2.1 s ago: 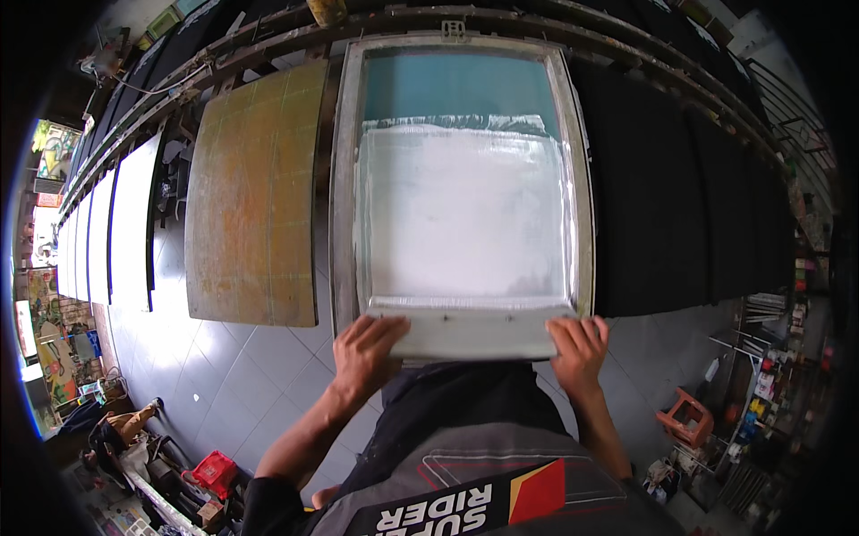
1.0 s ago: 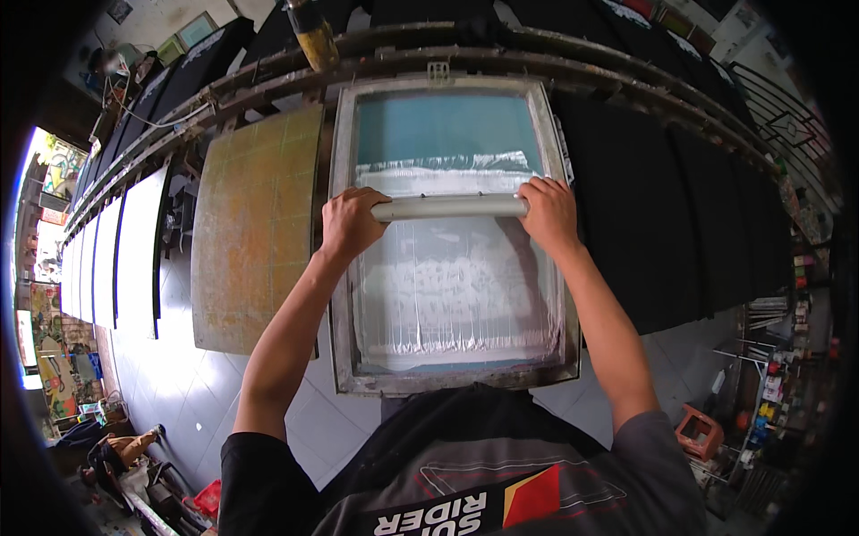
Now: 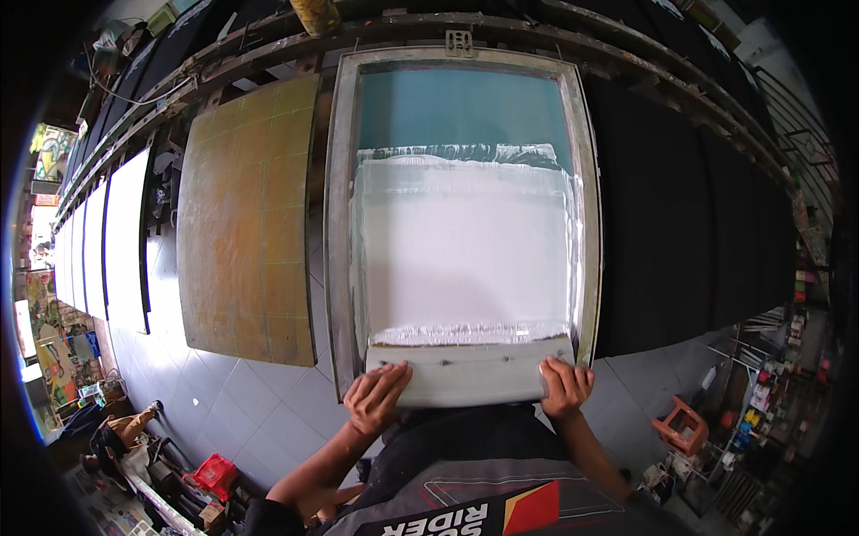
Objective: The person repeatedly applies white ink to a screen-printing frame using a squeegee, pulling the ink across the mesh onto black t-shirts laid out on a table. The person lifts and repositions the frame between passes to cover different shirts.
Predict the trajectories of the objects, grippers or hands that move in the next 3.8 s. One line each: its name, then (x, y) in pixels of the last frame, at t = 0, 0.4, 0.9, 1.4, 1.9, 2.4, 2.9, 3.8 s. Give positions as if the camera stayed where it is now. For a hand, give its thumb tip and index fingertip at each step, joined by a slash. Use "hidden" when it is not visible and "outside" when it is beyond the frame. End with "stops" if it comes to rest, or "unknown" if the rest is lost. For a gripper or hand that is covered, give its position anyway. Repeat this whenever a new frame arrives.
wide gray metal squeegee: (470, 375) (475, 206) (470, 399) (469, 336) (476, 211) (467, 384) stops
left hand: (402, 393)/(407, 369) (397, 216)/(391, 195) (395, 417)/(403, 394) (390, 351)/(399, 326) (394, 238)/(376, 205) (400, 407)/(410, 385) (340, 371)/(331, 363) (339, 334)/(331, 362)
right hand: (550, 370)/(544, 362) (553, 212)/(556, 201) (551, 392)/(545, 383) (552, 332)/(545, 321) (562, 237)/(564, 213) (543, 393)/(531, 376) (571, 378)/(588, 353) (598, 316)/(585, 317)

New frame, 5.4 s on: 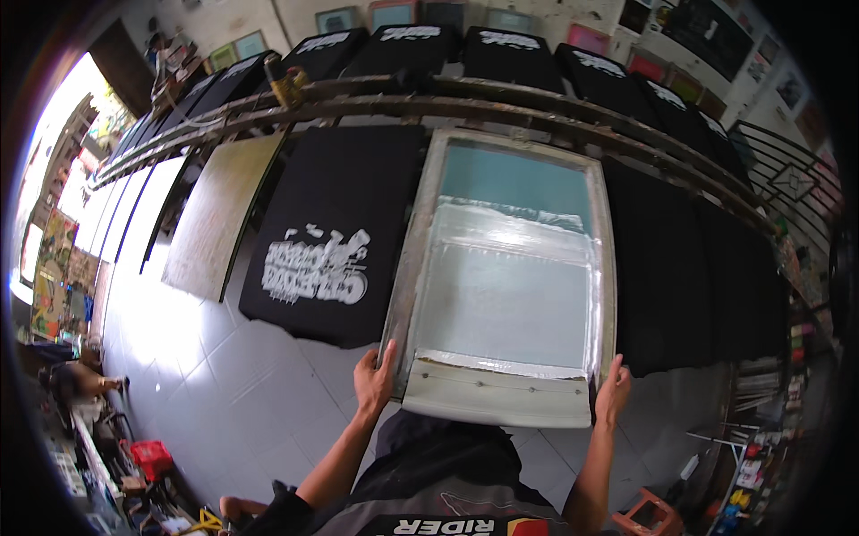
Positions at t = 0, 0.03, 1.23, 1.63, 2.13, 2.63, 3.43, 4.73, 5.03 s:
wide gray metal squeegee: (498, 395) (497, 392) (501, 366) (518, 363) (521, 349) (528, 295) (518, 368) (519, 344) (514, 385)
left hand: (393, 342)/(387, 364) (391, 339)/(386, 361) (403, 320)/(395, 320) (479, 361)/(465, 329) (449, 347)/(465, 331) (454, 292)/(464, 280) (443, 377)/(463, 349) (438, 353)/(453, 331) (443, 393)/(459, 370)
right hand: (617, 355)/(610, 371) (615, 351)/(608, 367) (567, 382)/(582, 347) (573, 379)/(569, 355) (583, 354)/(583, 345) (593, 308)/(590, 297) (579, 369)/(579, 365) (585, 352)/(582, 342) (578, 384)/(574, 380)

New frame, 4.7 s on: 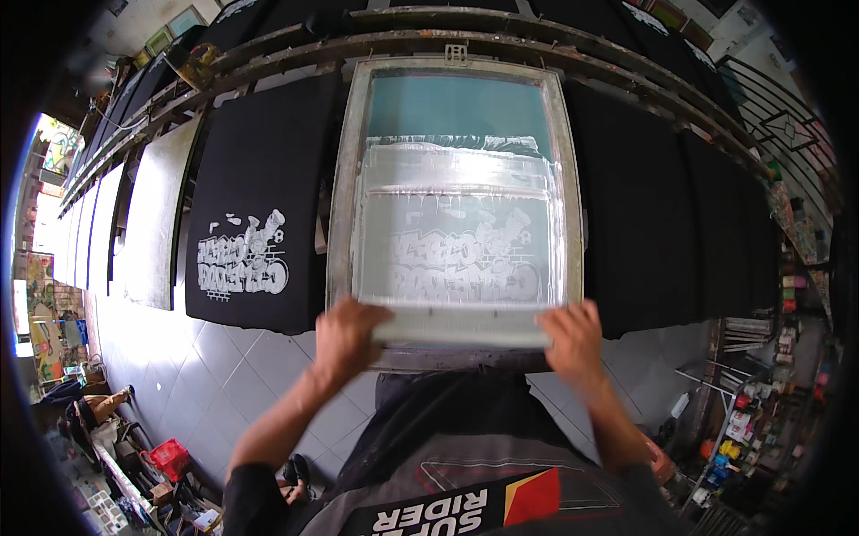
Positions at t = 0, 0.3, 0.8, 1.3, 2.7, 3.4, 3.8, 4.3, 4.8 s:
wide gray metal squeegee: (463, 326) (463, 369) (464, 223) (460, 310) (458, 353) (457, 351) (478, 333) (485, 331) (497, 296)
screen-printing frame with teal mesh: (458, 204) (458, 204) (458, 204) (458, 204) (462, 204) (469, 200) (500, 210) (493, 199) (493, 186)
left hand: (374, 341)/(385, 317) (384, 384)/(396, 361) (386, 245)/(392, 215) (371, 324)/(386, 301) (324, 309)/(326, 345) (346, 291)/(346, 302) (395, 270)/(390, 279) (386, 272)/(387, 287) (405, 248)/(405, 268)
right hand: (546, 330)/(541, 319) (539, 364)/(535, 360) (542, 227)/(536, 217) (548, 321)/(533, 304) (592, 306)/(580, 323) (595, 287)/(577, 296) (608, 296)/(593, 309) (611, 278)/(601, 292) (601, 241)/(595, 258)

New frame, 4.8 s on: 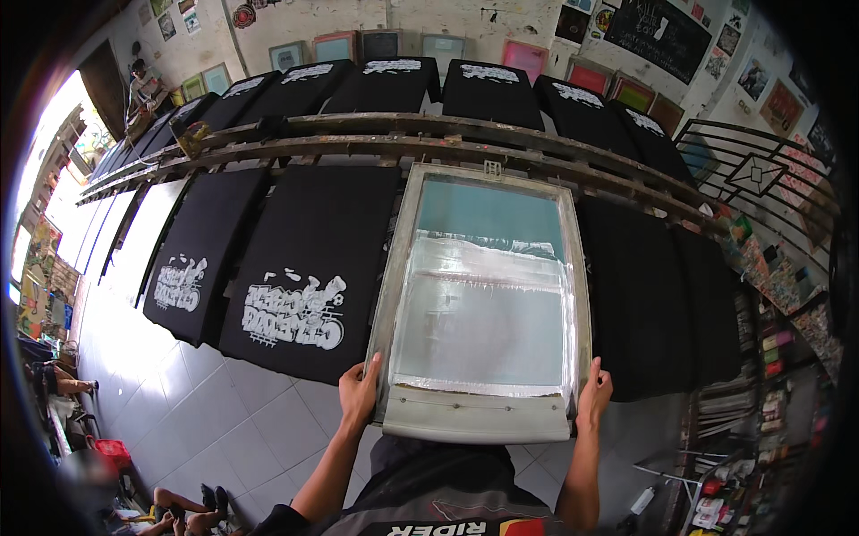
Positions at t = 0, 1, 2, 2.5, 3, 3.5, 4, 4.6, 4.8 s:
wide gray metal squeegee: (476, 415) (480, 412) (487, 391) (489, 394) (494, 327) (494, 315) (493, 408) (493, 360) (496, 294)
left hand: (379, 354)/(378, 374) (372, 358)/(370, 358) (422, 396)/(428, 378) (422, 394)/(434, 384) (423, 329)/(435, 312) (426, 317)/(438, 302) (423, 419)/(438, 394) (427, 372)/(440, 348) (440, 296)/(438, 281)
right hand: (597, 358)/(589, 374) (561, 377)/(592, 358) (548, 394)/(548, 388) (553, 401)/(552, 391) (559, 338)/(559, 328) (557, 325)/(552, 318) (561, 408)/(555, 400) (556, 364)/(550, 355) (554, 303)/(554, 292)

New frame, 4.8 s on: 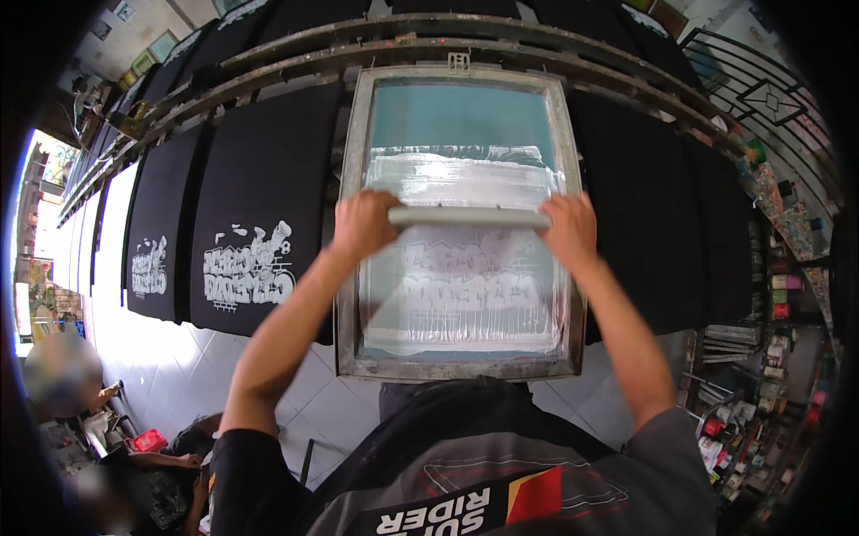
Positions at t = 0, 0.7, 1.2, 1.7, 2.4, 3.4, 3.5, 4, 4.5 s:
wide gray metal squeegee: (468, 216) (466, 376) (468, 245) (464, 306) (464, 367) (463, 364) (463, 361) (550, 387) (635, 390)
screen-printing frame with teal mesh: (460, 212) (460, 212) (460, 212) (460, 212) (460, 212) (463, 213) (462, 213) (566, 239) (649, 265)
left hand: (402, 225)/(397, 206) (392, 394)/(402, 368) (403, 259)/(399, 237) (385, 317)/(391, 296) (415, 398)/(410, 366) (328, 297)/(342, 318) (336, 290)/(340, 307) (458, 329)/(440, 335) (585, 341)/(559, 346)
right hand: (542, 223)/(541, 210) (542, 373)/(537, 366) (543, 245)/(539, 238) (551, 312)/(542, 301) (528, 389)/(522, 362) (595, 288)/(581, 294) (594, 283)/(581, 286) (666, 325)/(649, 329) (714, 338)/(700, 344)

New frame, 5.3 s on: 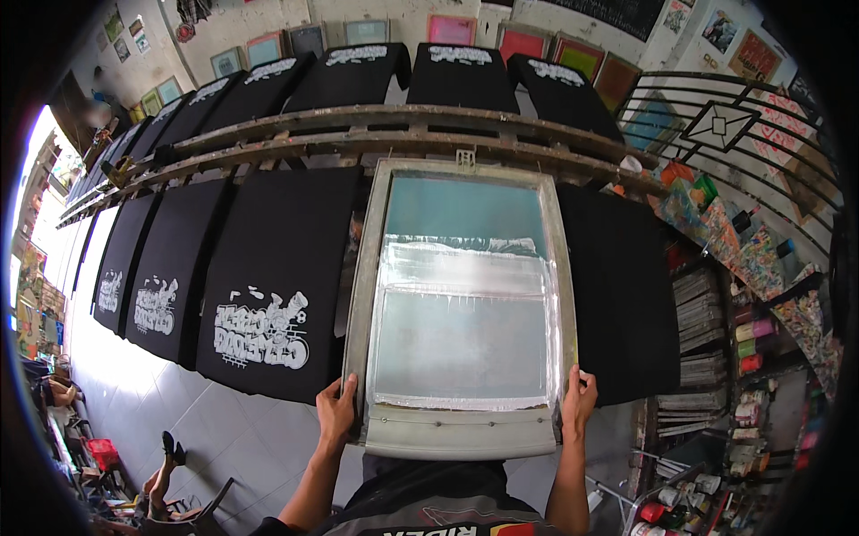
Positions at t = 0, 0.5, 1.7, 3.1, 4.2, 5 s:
wide gray metal squeegee: (460, 433) (459, 428) (467, 414) (468, 430) (473, 280) (469, 427)
left hand: (354, 375)/(353, 391) (353, 373)/(344, 370) (399, 417)/(402, 406) (397, 435)/(409, 418) (418, 296)/(403, 274) (400, 434)/(413, 418)
right hand: (579, 365)/(574, 377) (549, 383)/(573, 369) (536, 412)/(534, 406) (538, 424)/(535, 418) (534, 296)/(538, 280) (535, 422)/(533, 418)

